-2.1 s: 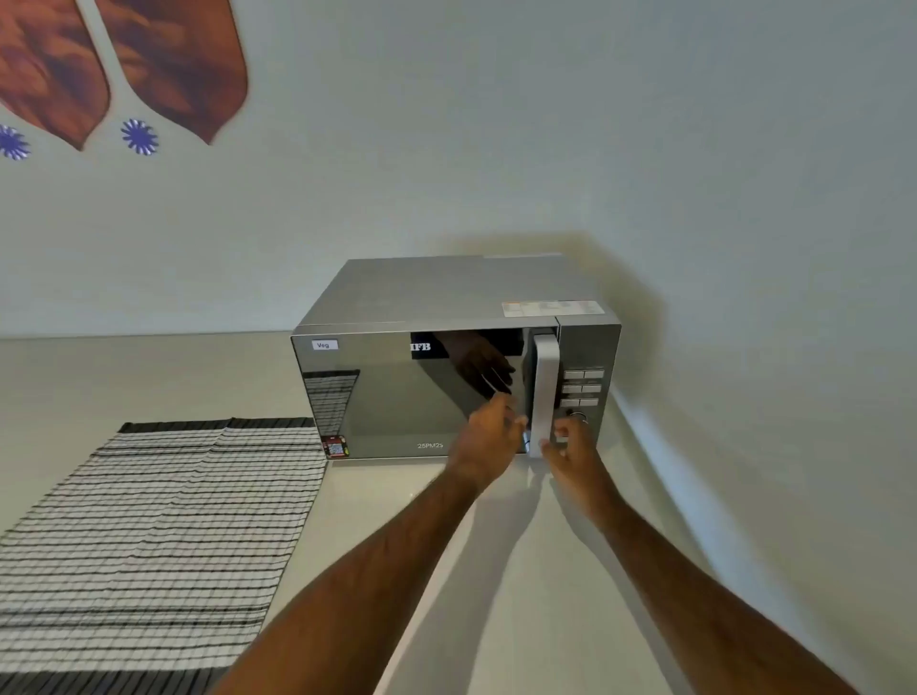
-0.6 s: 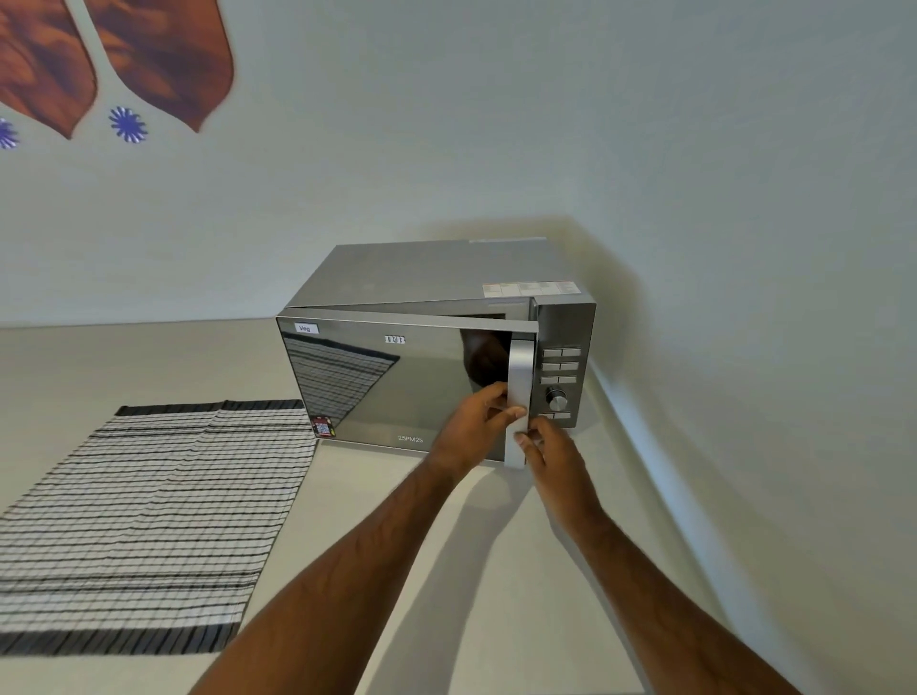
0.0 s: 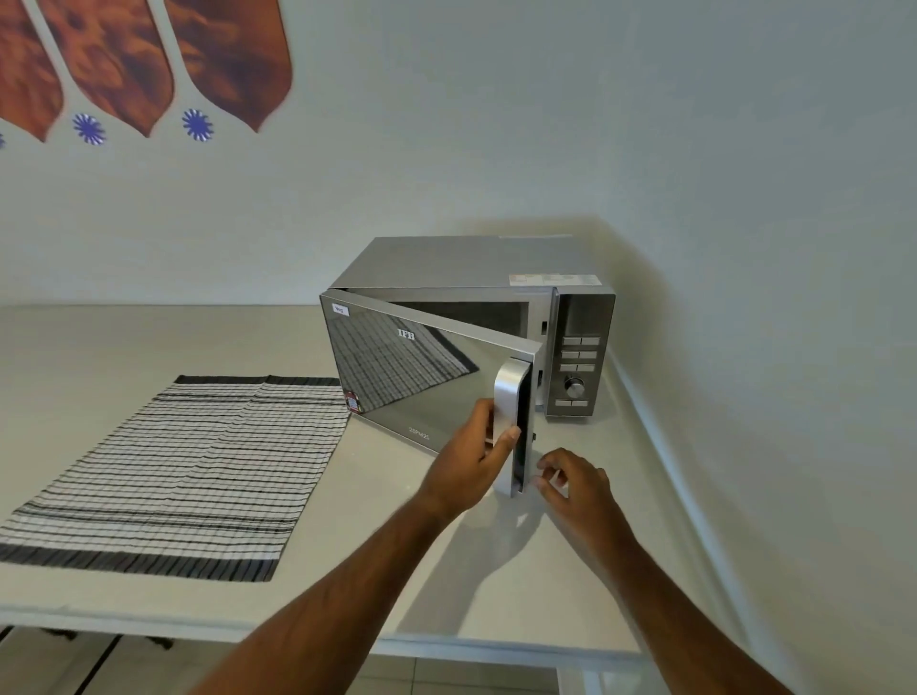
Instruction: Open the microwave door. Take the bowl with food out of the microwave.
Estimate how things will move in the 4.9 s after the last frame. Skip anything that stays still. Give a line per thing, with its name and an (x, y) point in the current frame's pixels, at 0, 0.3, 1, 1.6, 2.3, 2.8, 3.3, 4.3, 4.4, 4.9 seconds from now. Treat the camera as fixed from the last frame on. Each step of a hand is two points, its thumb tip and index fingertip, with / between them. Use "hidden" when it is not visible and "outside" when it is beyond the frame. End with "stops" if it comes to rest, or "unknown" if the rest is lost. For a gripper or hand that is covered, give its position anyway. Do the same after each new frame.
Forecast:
mirrored microwave door with silver handle: (426, 384) (401, 394) (316, 431) (294, 432) (286, 423) stops
glass bowl of orange food: hidden (445, 337) (445, 337) (445, 337) (445, 337) (445, 337) (443, 350) (450, 370) (451, 377) (447, 437)
left hand: (516, 429)/(509, 412) (462, 463)/(460, 450) (215, 457)/(256, 419) (266, 376)/(282, 378) (437, 369)/(427, 369) (431, 323)/(422, 326) (428, 335)/(419, 332) (426, 359)/(429, 368) (425, 369)/(428, 378) (414, 424)/(417, 435)
right hand: (532, 478)/(538, 475) (526, 488)/(532, 475) (482, 473)/(499, 438) (476, 465)/(492, 433) (466, 401)/(473, 397) (466, 336)/(462, 348) (459, 334)/(453, 354) (468, 363)/(468, 364) (471, 375)/(471, 372) (474, 433)/(474, 426)

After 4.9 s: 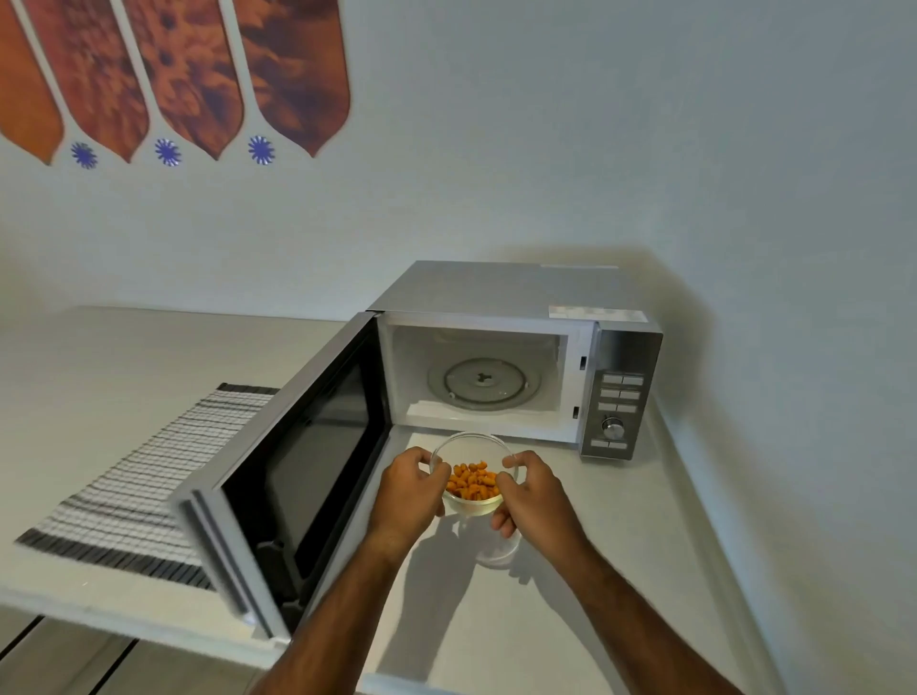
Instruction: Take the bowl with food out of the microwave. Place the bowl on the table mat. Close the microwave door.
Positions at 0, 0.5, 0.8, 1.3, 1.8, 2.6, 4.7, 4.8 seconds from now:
mirrored microwave door with silver handle: (315, 449) (315, 449) (315, 449) (315, 449) (315, 449) (315, 449) (458, 420) (457, 414)
glass bowl of orange food: (471, 474) (417, 575) (354, 619) (162, 676) (109, 616) (184, 523) (177, 521) (177, 521)
left hand: (438, 459)/(440, 470) (374, 571)/(378, 562) (309, 609)/(313, 606) (117, 650)/(138, 631) (65, 605)/(86, 583) (149, 506)/(159, 517) (517, 459)/(528, 470) (534, 447)/(540, 460)
right hand: (500, 474)/(500, 466) (451, 555)/(455, 561) (390, 591)/(403, 599) (163, 661)/(178, 666) (123, 612)/(126, 611) (195, 528)/(194, 519) (494, 525)/(480, 544) (509, 517)/(503, 549)

